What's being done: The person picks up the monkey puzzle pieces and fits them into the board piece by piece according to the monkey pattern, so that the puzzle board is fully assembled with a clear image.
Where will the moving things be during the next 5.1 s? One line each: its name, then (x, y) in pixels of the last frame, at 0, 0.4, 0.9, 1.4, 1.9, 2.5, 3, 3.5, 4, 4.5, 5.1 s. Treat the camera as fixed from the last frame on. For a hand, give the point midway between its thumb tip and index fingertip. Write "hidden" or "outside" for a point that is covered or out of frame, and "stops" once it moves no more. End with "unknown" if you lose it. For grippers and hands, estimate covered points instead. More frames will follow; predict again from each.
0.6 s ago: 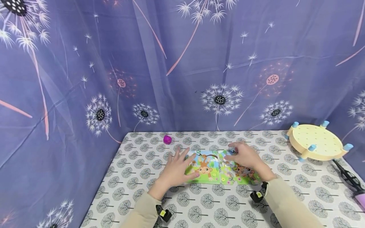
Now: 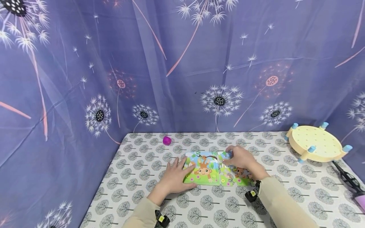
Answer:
puzzle corner piece with sky and green leaves: (224, 156) (223, 155) (222, 155) (223, 154) (210, 155) (195, 156) (193, 157) stops
right hand: (226, 157) (227, 157) (227, 155) (227, 153) (215, 154) (199, 157) (197, 157) (206, 155) (227, 150) (238, 155) (238, 156)

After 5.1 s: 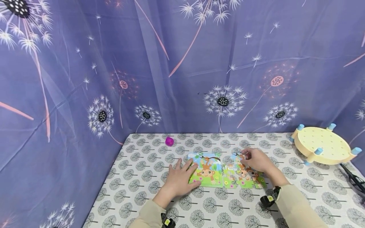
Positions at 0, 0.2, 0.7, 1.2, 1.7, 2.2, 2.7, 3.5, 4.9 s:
puzzle edge piece with branch and monkey feet: (238, 157) (238, 157) (238, 157) (238, 157) (237, 156) (226, 157) (214, 158) (205, 158) (204, 157)
right hand: (242, 158) (242, 157) (243, 157) (245, 156) (244, 154) (231, 155) (218, 158) (211, 158) (240, 153)

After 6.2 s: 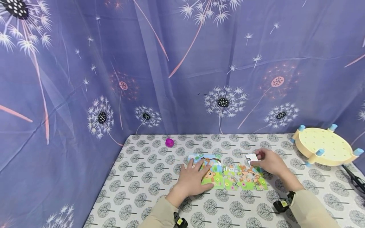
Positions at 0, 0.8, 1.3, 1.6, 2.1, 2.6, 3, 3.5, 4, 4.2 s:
puzzle corner piece with sky and dark branch: (252, 158) (252, 157) (240, 155) (229, 157) (216, 160) stops
right hand: (254, 160) (257, 153) (244, 152) (234, 154) (221, 157) (218, 158) (220, 157) (231, 162) (232, 169) (232, 171)

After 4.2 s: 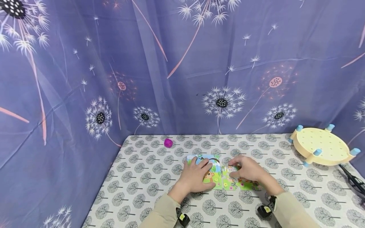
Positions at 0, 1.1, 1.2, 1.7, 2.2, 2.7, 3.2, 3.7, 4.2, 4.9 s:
puzzle edge piece with white fence and grass: (228, 170) (227, 171) (228, 170) (217, 167) (198, 167) (194, 169) stops
right hand: (230, 171) (231, 169) (232, 168) (221, 163) (204, 167) (199, 167) (198, 167) (205, 163) (228, 161) (243, 173)

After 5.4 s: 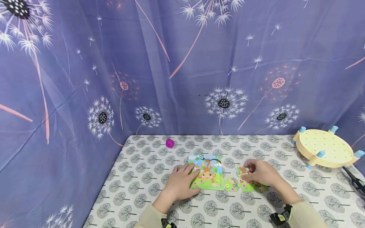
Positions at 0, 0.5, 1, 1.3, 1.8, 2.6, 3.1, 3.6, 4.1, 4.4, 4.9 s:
puzzle piece with monkey face: (243, 171) (243, 171) (243, 172) (244, 171) (224, 169) (207, 170) stops
right hand: (244, 174) (245, 172) (246, 169) (247, 167) (229, 166) (210, 167) (209, 168) (218, 165) (244, 164) (254, 169) (257, 172)

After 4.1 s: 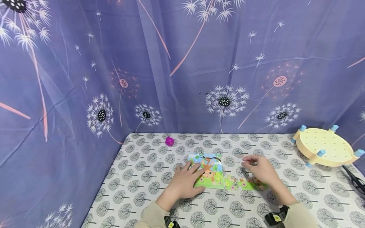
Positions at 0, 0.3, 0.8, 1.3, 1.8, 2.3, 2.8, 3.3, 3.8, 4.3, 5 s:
puzzle edge piece with monkey ear and green tree: (257, 170) (257, 170) (257, 170) (257, 169) (257, 170) (251, 168) (227, 168) (216, 168) stops
right hand: (244, 163) (254, 168) (257, 170) (259, 171) (263, 171) (257, 164) (232, 163) (221, 166) (219, 166) (222, 167) (225, 171)

